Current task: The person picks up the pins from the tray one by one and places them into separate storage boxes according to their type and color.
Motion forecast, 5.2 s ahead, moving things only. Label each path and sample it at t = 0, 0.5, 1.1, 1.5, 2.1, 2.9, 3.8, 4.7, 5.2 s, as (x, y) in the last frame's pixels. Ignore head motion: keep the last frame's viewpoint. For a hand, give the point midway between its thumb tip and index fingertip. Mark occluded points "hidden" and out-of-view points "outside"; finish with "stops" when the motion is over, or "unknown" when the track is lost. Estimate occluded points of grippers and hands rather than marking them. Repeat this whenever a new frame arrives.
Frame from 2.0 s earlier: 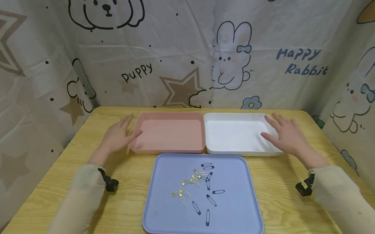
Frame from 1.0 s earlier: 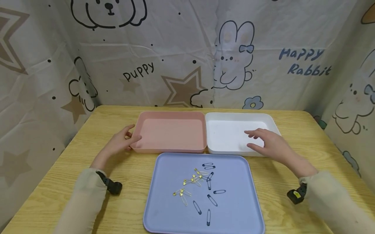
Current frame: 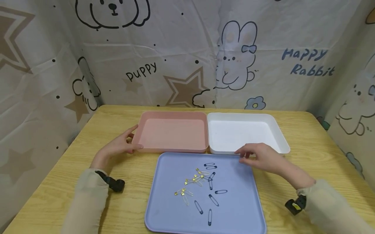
black safety pin: (221, 192) (221, 192) (221, 192) (221, 192) (220, 192) (211, 176) (200, 150) (190, 137) (187, 137)
right hand: (236, 157) (229, 167) (224, 186) (223, 190) (221, 188) (214, 171) (201, 146) (193, 135) (189, 135)

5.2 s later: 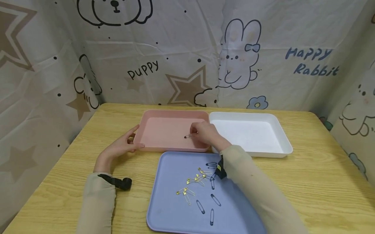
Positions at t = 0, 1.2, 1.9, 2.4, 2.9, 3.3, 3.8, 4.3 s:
right hand: (191, 134) (192, 135) (199, 140) (205, 145) (212, 155) (213, 162) stops

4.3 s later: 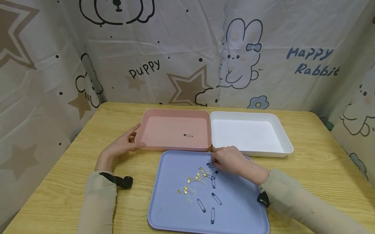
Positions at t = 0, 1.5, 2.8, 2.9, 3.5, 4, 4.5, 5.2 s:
black safety pin: (210, 163) (193, 143) (185, 137) stops
right hand: (213, 162) (195, 141) (187, 135) (187, 135) (186, 135) (188, 135) (192, 135) (203, 140)

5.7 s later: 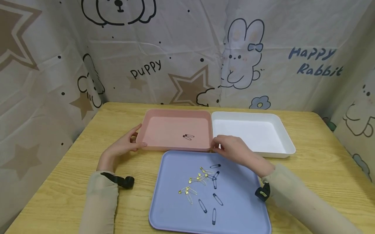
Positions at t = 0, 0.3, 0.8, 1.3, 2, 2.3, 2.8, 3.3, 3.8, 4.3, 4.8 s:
black safety pin: (215, 166) (215, 166) (215, 166) (214, 168) (214, 166) (212, 160) (207, 151) (200, 143) (195, 142) (189, 141) (187, 140)
right hand: (211, 148) (215, 155) (218, 164) (217, 165) (217, 163) (215, 158) (210, 148) (203, 141) (198, 140) (192, 138) (190, 138)

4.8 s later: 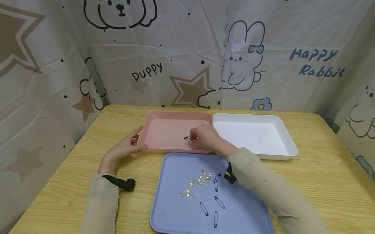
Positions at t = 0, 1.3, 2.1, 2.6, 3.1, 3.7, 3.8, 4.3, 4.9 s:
right hand: (191, 139) (192, 141) (199, 145) (209, 148) (215, 157) (217, 169) (218, 170) (218, 174) (218, 174)

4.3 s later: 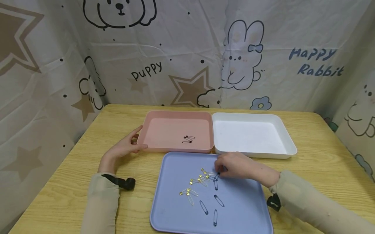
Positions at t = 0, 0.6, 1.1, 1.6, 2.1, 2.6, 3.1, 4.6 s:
black safety pin: (217, 176) (216, 176) (215, 173) (212, 167) (207, 160) (201, 152) (195, 145) (187, 143)
right hand: (217, 173) (217, 173) (217, 169) (215, 164) (209, 157) (202, 150) (197, 144) (190, 141)

